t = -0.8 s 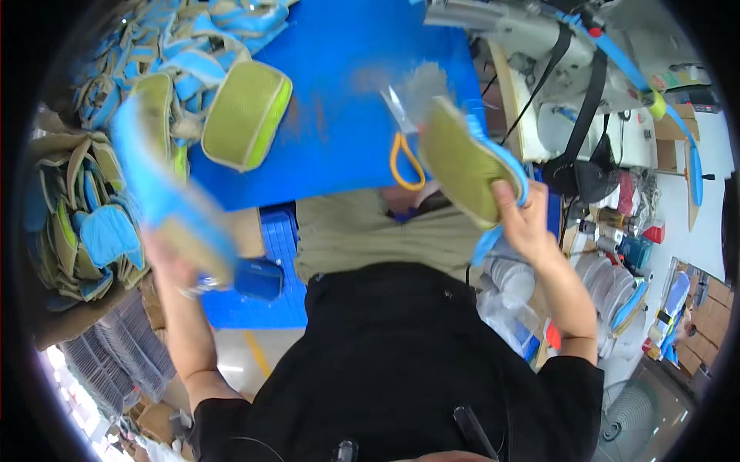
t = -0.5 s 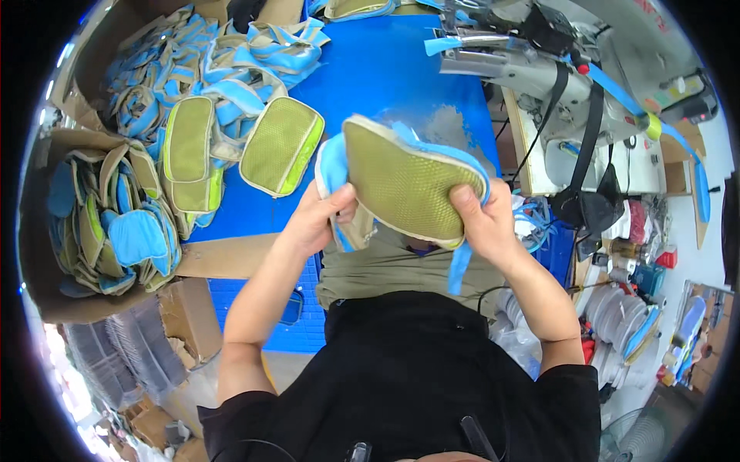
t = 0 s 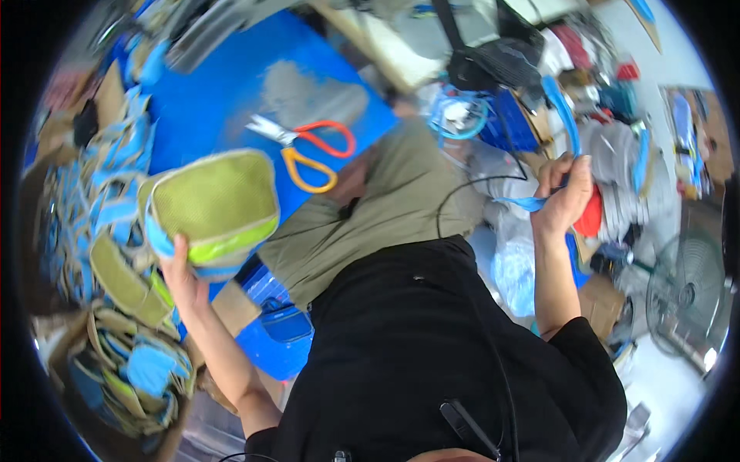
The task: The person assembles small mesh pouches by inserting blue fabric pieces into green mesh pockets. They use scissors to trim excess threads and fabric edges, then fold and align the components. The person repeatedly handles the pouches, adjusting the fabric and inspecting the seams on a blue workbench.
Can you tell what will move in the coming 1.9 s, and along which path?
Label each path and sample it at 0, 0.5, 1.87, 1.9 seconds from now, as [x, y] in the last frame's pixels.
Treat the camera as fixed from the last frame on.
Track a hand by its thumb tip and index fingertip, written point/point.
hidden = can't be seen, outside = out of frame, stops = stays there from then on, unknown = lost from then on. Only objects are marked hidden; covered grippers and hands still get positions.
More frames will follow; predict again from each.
green mesh pouch with beige trim: [215, 206] [232, 201] [187, 204] [187, 203]
blue and beige fabric pouch: [208, 266] [164, 222] [214, 263] [214, 264]
left hand: [178, 237]/[171, 219] [192, 238]/[181, 212] [158, 241]/[163, 208] [158, 242]/[163, 208]
right hand: [582, 158]/[561, 170] [518, 134]/[514, 131] [210, 144]/[202, 145] [209, 138]/[202, 142]

